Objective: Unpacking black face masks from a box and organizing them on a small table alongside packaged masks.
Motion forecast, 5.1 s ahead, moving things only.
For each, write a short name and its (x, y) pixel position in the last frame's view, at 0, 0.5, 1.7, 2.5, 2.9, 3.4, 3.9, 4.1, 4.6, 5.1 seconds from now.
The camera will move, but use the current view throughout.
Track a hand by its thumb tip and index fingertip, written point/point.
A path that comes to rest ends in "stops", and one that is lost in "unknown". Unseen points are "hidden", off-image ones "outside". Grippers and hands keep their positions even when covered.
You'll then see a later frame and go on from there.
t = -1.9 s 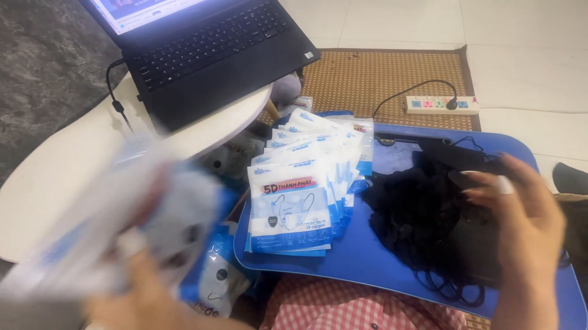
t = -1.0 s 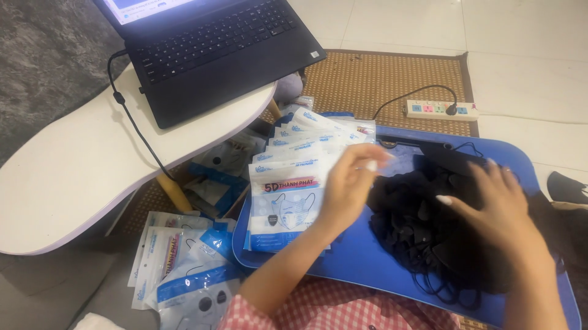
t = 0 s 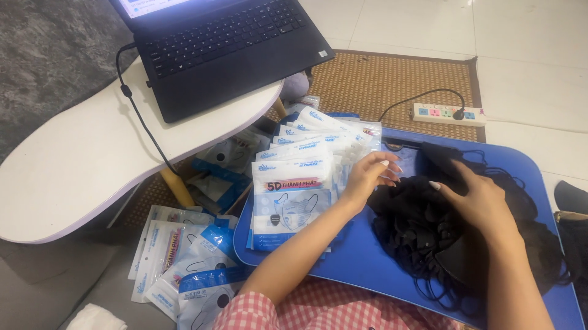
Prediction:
stack of black face masks: (443, 162) (432, 168) (395, 162) (387, 161) (387, 160) (382, 158) (393, 162) (398, 167) (417, 184) (381, 157)
black face mask: hidden hidden hidden hidden hidden (433, 189) (450, 174) (427, 182) hidden hidden
left hand: (384, 167)/(396, 159) (383, 167)/(394, 160) (392, 164)/(387, 182) (376, 156)/(382, 170) (376, 155)/(382, 169) (372, 153)/(378, 169) (387, 159)/(384, 181) (397, 166)/(385, 189) (412, 180)/(400, 204) (372, 153)/(379, 168)
right hand: (438, 188)/(453, 164) (455, 173)/(457, 165) (416, 195)/(411, 177) (432, 187)/(432, 178) (414, 195)/(421, 175) (456, 167)/(457, 166) (498, 162)/(494, 163) (467, 163)/(473, 161) (457, 169)/(462, 164) (408, 206)/(416, 171)

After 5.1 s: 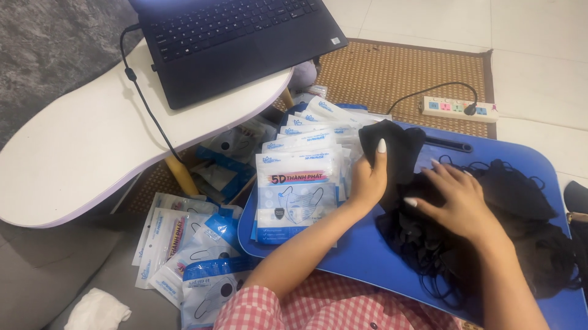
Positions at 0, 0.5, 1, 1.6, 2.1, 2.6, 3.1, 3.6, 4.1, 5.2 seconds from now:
stack of black face masks: (393, 154) (395, 153) (394, 154) (392, 152) (393, 153) (431, 176) (397, 148) (423, 162) (388, 144) (383, 144)
black face mask: hidden hidden hidden hidden (496, 175) (440, 180) hidden hidden hidden hidden
left hand: (383, 149)/(388, 165) (384, 149)/(389, 165) (382, 149)/(388, 164) (380, 147)/(385, 160) (384, 147)/(388, 168) (416, 174)/(408, 192) (392, 153)/(394, 162) (414, 167)/(409, 183) (382, 144)/(382, 169) (381, 142)/(379, 148)
right hand: (416, 205)/(425, 169) (417, 219)/(416, 188) (419, 213)/(414, 192) (421, 208)/(414, 199) (525, 160)/(512, 158) (461, 171)/(469, 153) (446, 177)/(460, 163) (417, 190)/(455, 158) (455, 174)/(459, 159) (481, 172)/(475, 162)

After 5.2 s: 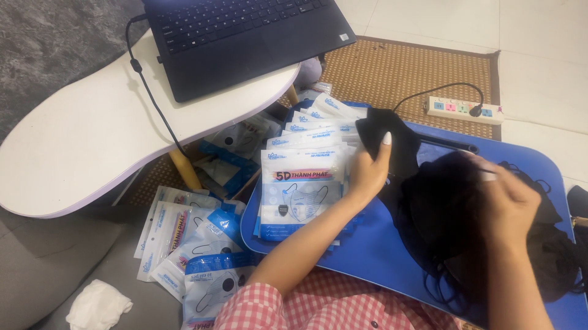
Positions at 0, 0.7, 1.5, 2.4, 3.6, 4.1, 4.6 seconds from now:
stack of black face masks: (390, 142) (434, 179) (428, 170) (395, 129) (397, 131) (420, 147) (429, 157)
black face mask: hidden hidden hidden hidden (480, 163) (447, 154) hidden
left hand: (388, 140)/(386, 146) (425, 176)/(417, 183) (416, 166)/(415, 155) (389, 141)/(389, 143) (393, 143)/(391, 141) (408, 157)/(405, 165) (416, 164)/(412, 173)
right hand: (489, 172)/(483, 162) (474, 173)/(469, 159) (444, 178)/(455, 162) (403, 227)/(411, 178) (506, 164)/(518, 152) (453, 174)/(473, 147) (462, 168)/(465, 160)

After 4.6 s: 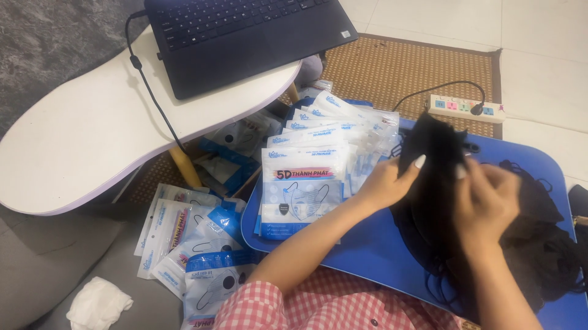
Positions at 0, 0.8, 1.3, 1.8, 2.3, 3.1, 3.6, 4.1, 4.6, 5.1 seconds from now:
stack of black face masks: (432, 158) (409, 145) (403, 141) (404, 142) (404, 142) (402, 141) (399, 138) (418, 144) (404, 140) (401, 141)
left hand: (419, 164)/(414, 174) (392, 149)/(392, 169) (388, 146)/(388, 165) (389, 147)/(388, 167) (389, 147)/(389, 166) (387, 146)/(386, 166) (384, 143)/(384, 165) (407, 157)/(406, 169) (393, 144)/(397, 164) (392, 144)/(390, 165)
right hand: (465, 169)/(468, 161) (442, 183)/(453, 158) (421, 209)/(424, 185) (420, 217)/(418, 192) (423, 212)/(414, 196) (513, 167)/(517, 170) (551, 141)/(541, 137) (565, 144)/(558, 148) (384, 180)/(395, 138) (479, 155)/(481, 156)

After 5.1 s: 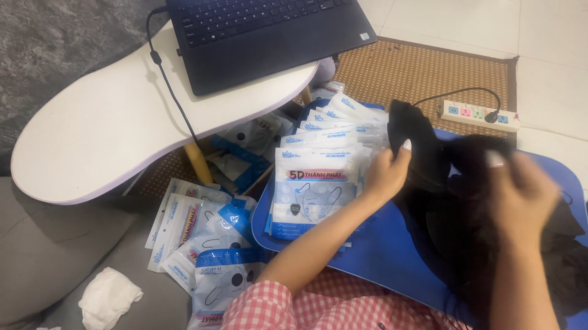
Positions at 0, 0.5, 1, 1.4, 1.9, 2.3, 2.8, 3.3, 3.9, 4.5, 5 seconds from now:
stack of black face masks: (416, 145) (444, 167) (435, 171) (438, 172) (441, 167) (432, 166) (408, 148) (410, 150) (410, 150) (409, 150) (433, 169)
left hand: (407, 147)/(403, 168) (438, 172)/(439, 172) (429, 190)/(437, 159) (431, 186)/(438, 155) (429, 176)/(436, 157) (421, 170)/(429, 152) (399, 146)/(399, 144) (402, 147)/(402, 144) (402, 147)/(401, 144) (401, 146)/(399, 143) (425, 161)/(425, 154)
right hand: (497, 162)/(499, 163) (456, 160)/(480, 158) (425, 175)/(431, 143) (429, 183)/(438, 153) (443, 169)/(454, 140) (439, 172)/(443, 142) (432, 223)/(455, 193) (444, 216)/(454, 204) (443, 224)/(451, 211) (478, 213)/(481, 206) (468, 190)/(458, 183)

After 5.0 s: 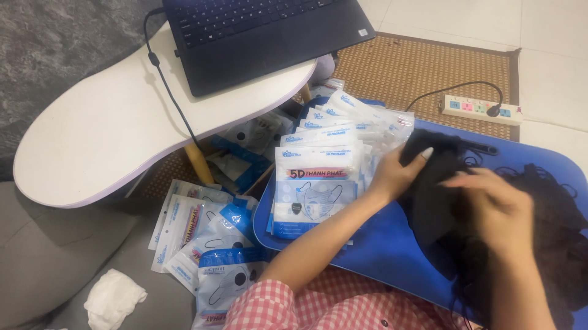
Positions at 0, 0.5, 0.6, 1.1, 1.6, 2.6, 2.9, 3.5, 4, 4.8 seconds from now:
stack of black face masks: (432, 165) (437, 173) (437, 173) (426, 153) (416, 147) (431, 166) (433, 162) (430, 157) (432, 161) (439, 178)
left hand: (423, 157)/(424, 150) (443, 174)/(441, 176) (442, 171)/(438, 179) (406, 138)/(407, 156) (400, 135)/(404, 144) (431, 167)/(436, 162) (426, 153)/(431, 162) (418, 144)/(421, 156) (421, 149)/(423, 161) (437, 165)/(434, 176)
right hand: (466, 185)/(457, 178) (469, 168)/(459, 147) (463, 171)/(466, 141) (464, 179)/(484, 154) (424, 222)/(439, 186) (438, 166)/(453, 132) (436, 174)/(462, 134) (496, 156)/(511, 157) (498, 155)/(517, 131) (465, 166)/(468, 143)

